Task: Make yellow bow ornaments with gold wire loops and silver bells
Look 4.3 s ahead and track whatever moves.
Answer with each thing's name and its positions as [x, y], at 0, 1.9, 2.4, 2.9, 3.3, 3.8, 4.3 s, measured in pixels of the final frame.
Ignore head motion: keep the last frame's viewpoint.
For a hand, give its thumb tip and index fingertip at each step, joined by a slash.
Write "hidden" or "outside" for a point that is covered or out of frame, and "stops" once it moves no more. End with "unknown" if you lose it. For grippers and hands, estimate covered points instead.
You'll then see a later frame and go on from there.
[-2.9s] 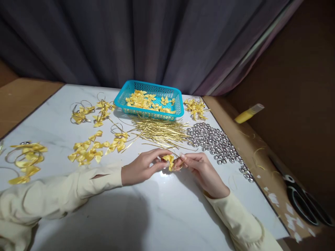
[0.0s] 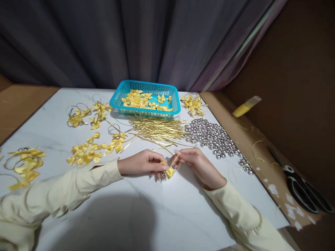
yellow ribbon bow with silver bell: [167, 170] [167, 165] [167, 166] [167, 162] [167, 161] stops
needle with thin gold thread: [174, 158] hidden hidden [173, 181] [174, 159] [176, 161] [175, 165]
left hand: [170, 168]/[166, 175] [170, 165]/[166, 170] [169, 167]/[166, 171] [170, 162]/[167, 168] [169, 160]/[168, 167] stops

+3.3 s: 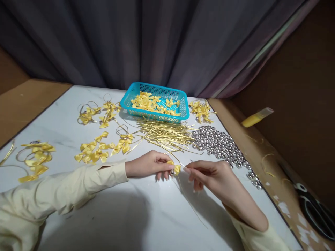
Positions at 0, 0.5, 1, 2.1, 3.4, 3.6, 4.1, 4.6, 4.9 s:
needle with thin gold thread: [182, 166] [184, 168] [182, 173] [181, 175] [180, 170] stops
right hand: [187, 169]/[185, 176] [188, 170]/[184, 173] [187, 175]/[184, 185] [188, 179]/[185, 189] [184, 173]/[183, 184] [183, 172]/[181, 183] [182, 171]/[179, 182] [182, 173]/[183, 184] [183, 171]/[184, 183]

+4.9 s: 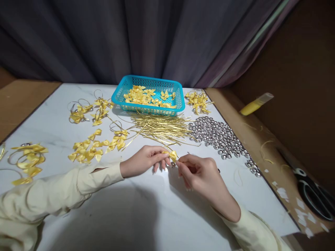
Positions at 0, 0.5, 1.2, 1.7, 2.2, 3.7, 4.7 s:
yellow ribbon bow with silver bell: [171, 155] [172, 156] [170, 154] [171, 154] [171, 153] [170, 149] [168, 148]
left hand: [170, 154]/[171, 164] [171, 154]/[168, 163] [169, 153]/[170, 156] [169, 153]/[169, 158] [170, 153]/[169, 156] [168, 148]/[170, 159] [168, 150]/[167, 154]
right hand: [178, 164]/[179, 175] [179, 164]/[181, 176] [177, 164]/[178, 176] [178, 162]/[179, 173] [177, 163]/[178, 174] [178, 161]/[176, 169] [174, 157]/[172, 165]

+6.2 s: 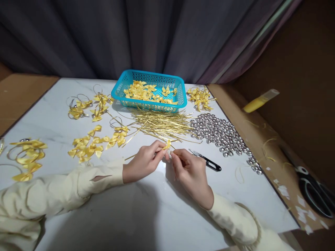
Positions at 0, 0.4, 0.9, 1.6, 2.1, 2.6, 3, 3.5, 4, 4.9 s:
yellow ribbon bow with silver bell: [167, 146] [168, 145] [168, 143] [174, 158] [178, 160] [177, 160] [178, 161] [178, 162] [176, 158] [174, 155]
needle with thin gold thread: [172, 149] [172, 150] [172, 149] [183, 183] [184, 185] [186, 186] [185, 185] [181, 147] [196, 135] [220, 129]
left hand: [166, 151]/[167, 153] [167, 151]/[168, 152] [166, 147]/[167, 151] [169, 157]/[173, 159] [169, 160]/[174, 162] [171, 161]/[173, 164] [172, 163]/[175, 166] [173, 163]/[177, 165] [173, 159]/[172, 161] [170, 156]/[171, 157]
right hand: [173, 154]/[170, 161] [173, 152]/[170, 157] [172, 154]/[169, 163] [174, 146]/[179, 162] [172, 148]/[175, 162] [172, 150]/[176, 161] [174, 147]/[185, 158] [182, 136]/[187, 148] [202, 124]/[206, 134] [229, 116]/[232, 125]

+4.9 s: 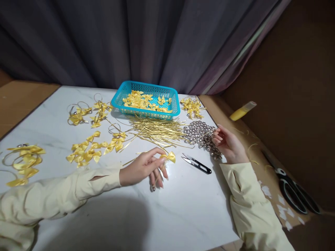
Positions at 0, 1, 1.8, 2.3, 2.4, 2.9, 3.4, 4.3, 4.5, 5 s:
needle with thin gold thread: [209, 135] [220, 137] [210, 133] [175, 157] [176, 157] [177, 153] [180, 151] [179, 150] stops
left hand: [166, 159]/[166, 160] [166, 160]/[165, 163] [167, 159]/[164, 163] [168, 159]/[163, 162] [167, 159]/[163, 162] [168, 160]/[164, 164] [165, 155]/[163, 158] [168, 157]/[167, 163] [169, 159]/[168, 165] [169, 162]/[169, 169]
right hand: [216, 124]/[219, 131] [236, 124]/[231, 125] [215, 124]/[214, 134] [175, 160]/[177, 166] [176, 158]/[178, 165] [180, 151]/[181, 157] [184, 149]/[184, 156] [182, 146]/[185, 153] [183, 145]/[187, 153] [182, 144]/[187, 151]

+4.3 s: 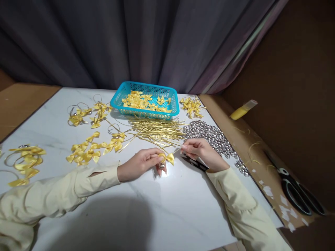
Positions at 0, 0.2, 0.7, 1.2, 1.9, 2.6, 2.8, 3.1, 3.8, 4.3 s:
yellow ribbon bow with silver bell: [167, 159] [168, 161] [169, 164] [167, 155] [167, 157] [166, 156] [165, 156] [164, 154] [163, 153] [163, 151]
needle with thin gold thread: [177, 150] [177, 149] [177, 148] [176, 156] hidden hidden hidden [169, 166] hidden hidden
left hand: [166, 157]/[165, 163] [167, 159]/[166, 165] [167, 161]/[167, 169] [165, 155]/[168, 159] [164, 157]/[166, 162] [162, 152]/[163, 157] [162, 152]/[163, 157] [163, 151]/[163, 156] [162, 151]/[160, 156] [160, 150]/[162, 154]
right hand: [181, 146]/[184, 153] [181, 145]/[186, 152] [180, 144]/[186, 151] [177, 153]/[183, 156] [164, 164]/[171, 169] [161, 162]/[174, 167] [159, 161]/[168, 169] [159, 168]/[163, 170] [160, 162]/[166, 166] [162, 157]/[162, 168]

